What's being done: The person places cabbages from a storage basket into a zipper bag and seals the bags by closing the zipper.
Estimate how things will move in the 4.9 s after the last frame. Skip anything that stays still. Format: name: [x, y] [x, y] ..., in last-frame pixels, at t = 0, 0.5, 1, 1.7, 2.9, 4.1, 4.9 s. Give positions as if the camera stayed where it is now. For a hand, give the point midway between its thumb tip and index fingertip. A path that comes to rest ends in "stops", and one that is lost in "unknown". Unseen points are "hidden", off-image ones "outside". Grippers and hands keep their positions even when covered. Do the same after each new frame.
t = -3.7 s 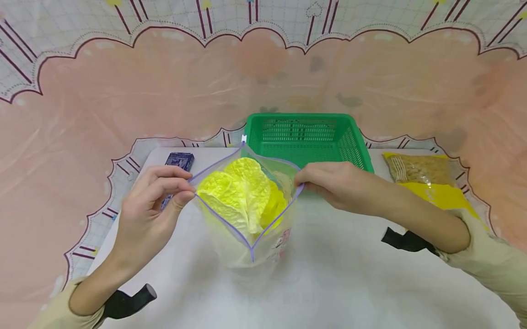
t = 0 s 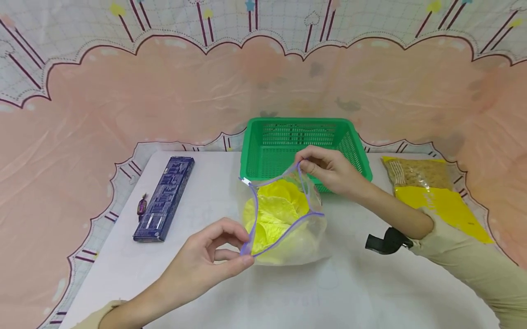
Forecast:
clear zipper bag of cabbages: [282, 219] [283, 229] [290, 226] [268, 233] [273, 246] [273, 252] [268, 250]
left hand: [244, 249] [244, 201] [235, 193] [213, 195] [262, 196] [248, 205] [240, 201]
right hand: [292, 166] [292, 168] [326, 182] [336, 215] [266, 202] [256, 204] [249, 206]

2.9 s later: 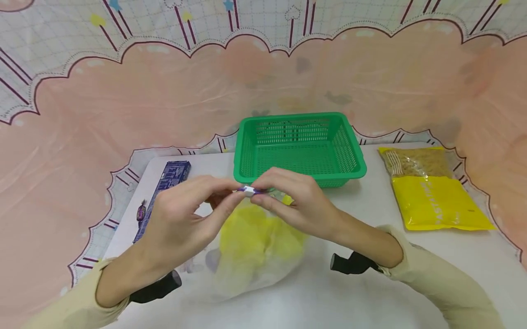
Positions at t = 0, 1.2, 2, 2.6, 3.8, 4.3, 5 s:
clear zipper bag of cabbages: [251, 245] [252, 251] [248, 249] [246, 254] [239, 255] [237, 259] [230, 260]
left hand: [237, 196] [224, 205] [217, 202] [216, 214] [192, 234] [192, 242] [170, 249]
right hand: [246, 201] [236, 204] [231, 206] [229, 215] [249, 218] [243, 226] [263, 221]

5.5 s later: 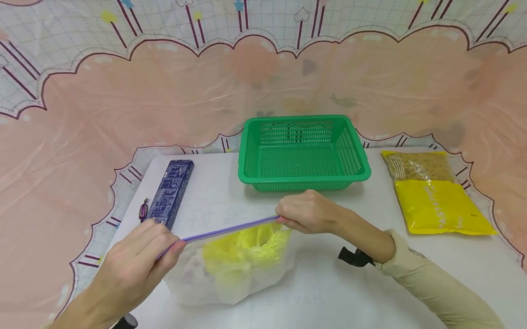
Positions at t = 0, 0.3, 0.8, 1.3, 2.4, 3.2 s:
clear zipper bag of cabbages: [235, 260] [236, 259] [238, 261] [237, 254] [287, 261] [294, 262]
left hand: [171, 251] [172, 252] [172, 252] [162, 250] [221, 213] [242, 207]
right hand: [275, 220] [280, 219] [292, 216] [311, 210] [328, 199] [324, 203]

